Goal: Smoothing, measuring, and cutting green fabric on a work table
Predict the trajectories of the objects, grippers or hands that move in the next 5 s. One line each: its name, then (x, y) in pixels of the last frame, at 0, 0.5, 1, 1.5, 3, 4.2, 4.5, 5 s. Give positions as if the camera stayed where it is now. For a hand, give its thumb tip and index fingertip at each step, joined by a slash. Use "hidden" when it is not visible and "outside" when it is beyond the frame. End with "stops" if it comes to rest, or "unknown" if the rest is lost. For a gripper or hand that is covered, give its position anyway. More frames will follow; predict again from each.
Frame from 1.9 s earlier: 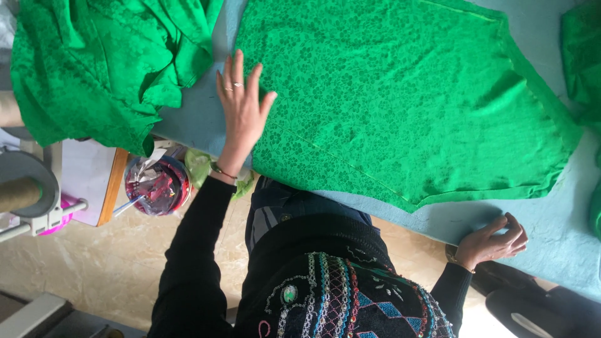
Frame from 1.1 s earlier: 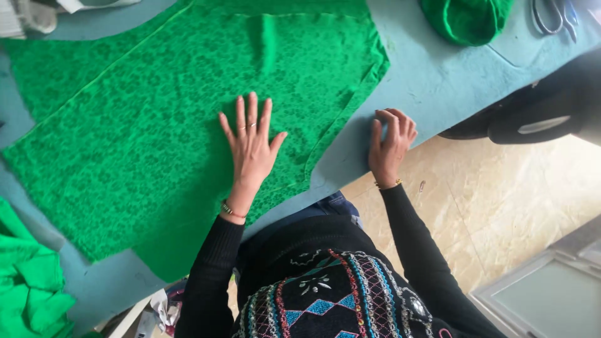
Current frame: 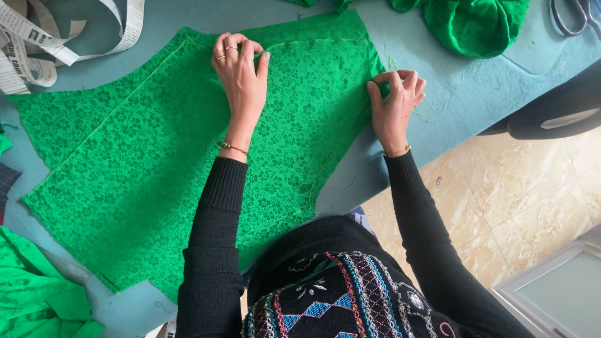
left hand: (268, 52)/(259, 54) (267, 49)/(259, 52) (318, 98)/(297, 63) (300, 96)/(275, 63) (247, 227)/(213, 215) (281, 220)/(284, 215) (286, 215)/(290, 211) (288, 216)/(292, 213)
right hand: (369, 84)/(376, 83) (368, 77)/(376, 79) (374, 78)/(379, 77) (326, 102)/(340, 61) (366, 143)/(383, 110) (359, 145)/(363, 127) (371, 128)/(376, 114) (385, 94)/(383, 90)

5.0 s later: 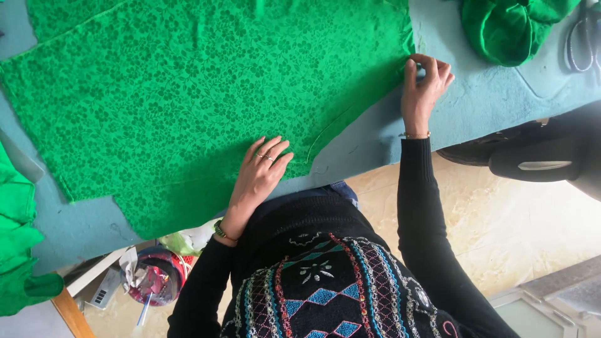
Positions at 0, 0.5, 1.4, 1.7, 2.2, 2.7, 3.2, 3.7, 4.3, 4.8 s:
green floral fabric panel: (207, 84) (208, 81) (221, 80) (221, 80) (221, 80) (223, 87) (207, 86) (210, 102) (208, 111) (206, 110)
left hand: (285, 159)/(291, 156) (284, 161)/(287, 159) (153, 141)/(138, 137) (83, 174)/(63, 177) (87, 180)/(69, 174) (156, 239)/(160, 236) (169, 240)/(166, 256) (167, 247)/(171, 247) (42, 230)/(40, 227) (49, 190)/(45, 200)
right hand: (411, 63)/(410, 60) (403, 55)/(409, 57) (361, 63)/(375, 45) (358, 65)/(370, 51) (352, 76)/(367, 54) (357, 78)/(369, 61) (309, 145)/(322, 125) (299, 149)/(312, 135) (301, 142)/(314, 135) (297, 140)/(317, 132)

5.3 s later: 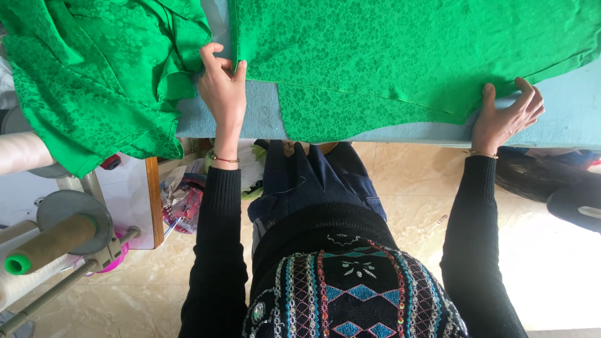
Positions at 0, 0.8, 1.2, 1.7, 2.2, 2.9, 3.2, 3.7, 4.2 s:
green floral fabric panel: (404, 38) (408, 26) stops
left hand: (243, 62)/(222, 51) (316, 55)/(303, 21) (321, 47)/(309, 8) outside outside (344, 22)/outside (377, 35)/outside (477, 47)/(478, 6) (475, 50)/(478, 9)
right hand: (486, 89)/(516, 81) (493, 83)/(516, 81) (489, 89)/(516, 84) (491, 89)/(518, 84) (493, 87)/(519, 83) (533, 92)/(538, 86) (512, 93)/(531, 81) (569, 44)/(600, 17) outside

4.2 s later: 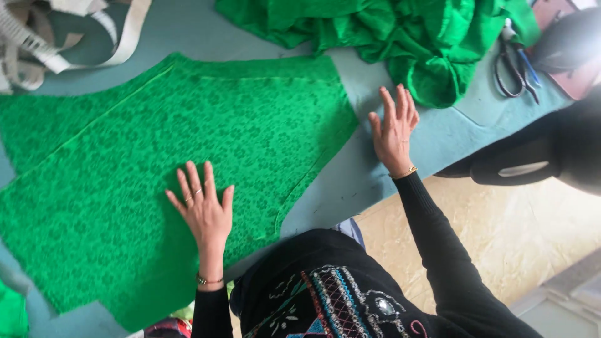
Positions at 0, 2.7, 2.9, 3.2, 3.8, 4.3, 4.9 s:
clear ruler with red edge: hidden (517, 222) (375, 160) (161, 230) (63, 305) (54, 288) (37, 280)
left hand: (232, 189)/(208, 165) (208, 275)/(184, 256) (178, 297)/(161, 273) (121, 333)/(106, 296) (82, 328)/(80, 319) (87, 329)/(60, 318) (70, 319)/(42, 309)
right hand: (370, 113)/(382, 89) (466, 220)/(472, 202) (390, 236)/(390, 217) (237, 288)/(238, 312) (273, 246)/(268, 239) (279, 233)/(284, 220) (275, 234)/(280, 222)

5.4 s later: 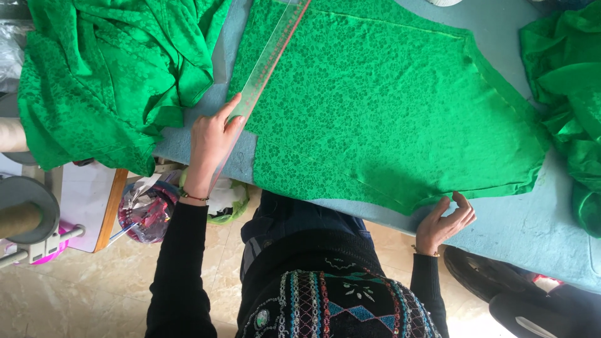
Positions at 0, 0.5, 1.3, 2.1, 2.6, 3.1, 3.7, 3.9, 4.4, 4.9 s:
clear ruler with red edge: (263, 71) (260, 71) (255, 62) (255, 63) (254, 64) (231, 161) (315, 183) (357, 198) (333, 215) (280, 239)
left hand: (239, 120)/(240, 95) (238, 117)/(238, 93) (231, 109)/(231, 85) (231, 108)/(231, 86) (231, 109)/(232, 86) (223, 212)/(216, 193) (292, 263)/(285, 256) (323, 266)/(321, 259) (256, 195)/(261, 185) (242, 187)/(273, 190)
right hand: (448, 198)/(455, 195) (446, 196)/(454, 193) (446, 196)/(454, 193) (447, 197)/(454, 194) (447, 197)/(454, 196) (445, 205)/(449, 203) (342, 256)/(332, 241) (339, 257)/(324, 245) (355, 289)/(348, 287) (286, 324)/(292, 303)

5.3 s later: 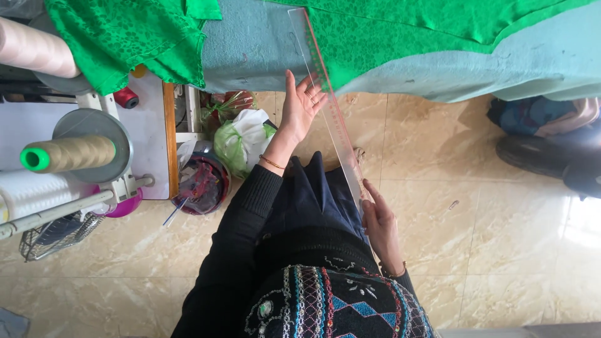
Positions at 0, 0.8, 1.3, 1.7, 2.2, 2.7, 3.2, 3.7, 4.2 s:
clear ruler with red edge: (333, 117) (331, 113) (333, 115) (333, 114) (332, 112) (332, 114) (330, 113) (342, 110) (382, 113)
left hand: (285, 71)/(318, 70) (286, 74)/(321, 73) (286, 75)/(319, 73) (284, 75)/(318, 73) (287, 75)/(318, 73) (287, 74)/(317, 72) (287, 74)/(316, 72) (293, 65)/(296, 58) outside
right hand: (366, 202)/(365, 183) (360, 198)/(362, 178) (361, 202)/(364, 182) (360, 199)/(362, 180) (360, 197)/(361, 178) (361, 201)/(361, 182) (359, 200)/(359, 180) (367, 204)/(371, 186) (383, 211)/(391, 193)

